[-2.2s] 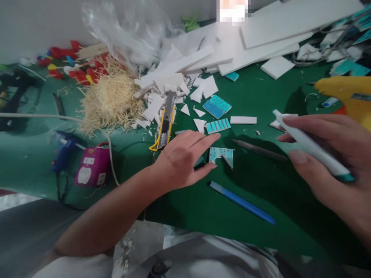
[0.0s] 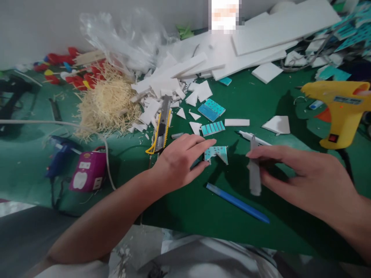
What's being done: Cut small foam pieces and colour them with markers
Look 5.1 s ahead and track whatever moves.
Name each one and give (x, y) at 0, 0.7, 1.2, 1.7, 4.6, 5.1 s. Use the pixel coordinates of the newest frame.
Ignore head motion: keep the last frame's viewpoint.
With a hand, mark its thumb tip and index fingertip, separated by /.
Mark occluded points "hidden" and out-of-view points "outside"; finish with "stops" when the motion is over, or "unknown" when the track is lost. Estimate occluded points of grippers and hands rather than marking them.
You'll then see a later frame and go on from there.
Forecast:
grey fine-tip pen: (254, 166) (266, 161) (268, 158) (267, 158) (271, 166) (269, 163)
right hand: (259, 163)/(247, 159) (239, 155)/(242, 156) (245, 147)/(249, 156) (242, 150)/(246, 156) (240, 158)/(240, 159) (243, 157)/(240, 158)

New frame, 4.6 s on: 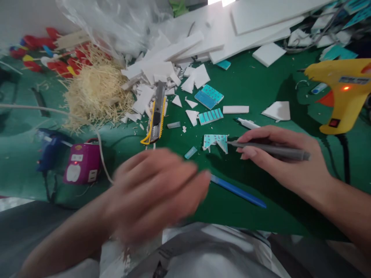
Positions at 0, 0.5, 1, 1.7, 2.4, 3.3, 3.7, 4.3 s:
grey fine-tip pen: (270, 150) (270, 149) (269, 150) (266, 149) (270, 152) (280, 151) (272, 158) (273, 160)
translucent teal marker cap: (191, 153) (191, 153) (191, 153) (191, 153) (191, 153) (191, 153) (197, 151) (206, 153)
right hand: (238, 145)/(237, 146) (241, 144)/(238, 146) (240, 144)/(237, 146) (238, 144)/(233, 146) (241, 145)/(237, 149) (249, 143)/(243, 143) (241, 155)/(235, 151) (248, 157)/(235, 149)

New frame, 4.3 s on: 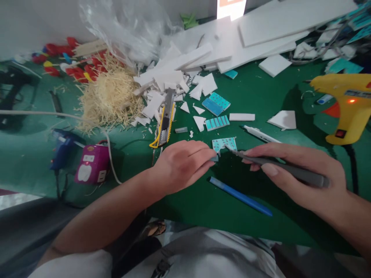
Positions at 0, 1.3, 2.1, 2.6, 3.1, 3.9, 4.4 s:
white marker with teal end: (262, 136) (262, 136) (268, 141) (264, 125) (347, 129) (306, 113) (327, 127)
grey fine-tip pen: (281, 168) (258, 141) (256, 149) stops
white five-sided foam piece: (283, 120) (283, 120) (283, 120) (283, 120) (283, 120) (279, 122) (272, 138)
translucent teal marker cap: (214, 158) (202, 164) (200, 163) stops
left hand: (214, 161)/(215, 157) (192, 163)/(198, 162) (213, 166)/(200, 161) (214, 163)/(201, 160) (211, 161)/(200, 161) (209, 159)/(199, 161) (212, 164)/(200, 161)
right hand: (256, 164)/(244, 156) (267, 151)/(258, 155) (267, 142)/(257, 121) (273, 136)/(250, 129) (300, 122)/(287, 105) (288, 126)/(273, 112) (270, 146)/(262, 127)

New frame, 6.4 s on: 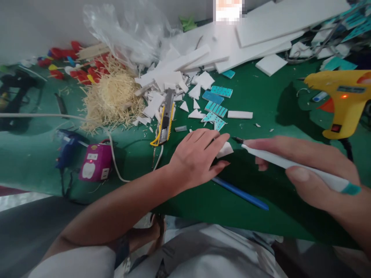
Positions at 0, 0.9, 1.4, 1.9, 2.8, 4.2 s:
white marker with teal end: (299, 168) (282, 154) (275, 154) (274, 155) (277, 155) (273, 154)
left hand: (229, 160)/(227, 137) (220, 155)/(225, 139) stops
right hand: (278, 161)/(246, 145) (244, 147)/(248, 150) (242, 143)/(249, 152) (242, 147)/(245, 156) (245, 147)/(249, 160) (243, 147)/(245, 157)

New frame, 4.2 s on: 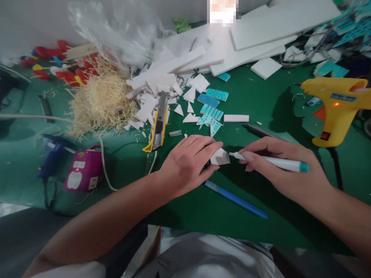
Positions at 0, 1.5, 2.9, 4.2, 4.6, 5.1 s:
right hand: (240, 154)/(242, 164) (239, 154)/(240, 163) (241, 154)/(241, 162) (238, 155)/(241, 165) (239, 153)/(239, 159) (238, 154)/(238, 158)

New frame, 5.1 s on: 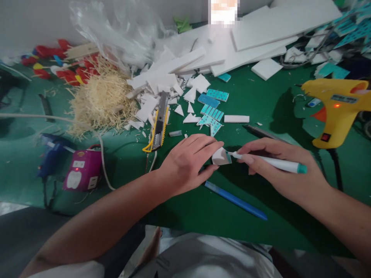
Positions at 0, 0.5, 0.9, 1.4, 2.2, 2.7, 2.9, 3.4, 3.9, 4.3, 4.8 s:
right hand: (238, 154)/(238, 159) (240, 154)/(239, 158) (240, 155)/(239, 160) (242, 154)/(240, 160) (241, 155)/(242, 166) (242, 155)/(245, 169) (240, 153)/(239, 158) (236, 154)/(238, 163) (240, 155)/(240, 164) (239, 154)/(238, 161) (240, 154)/(238, 161)

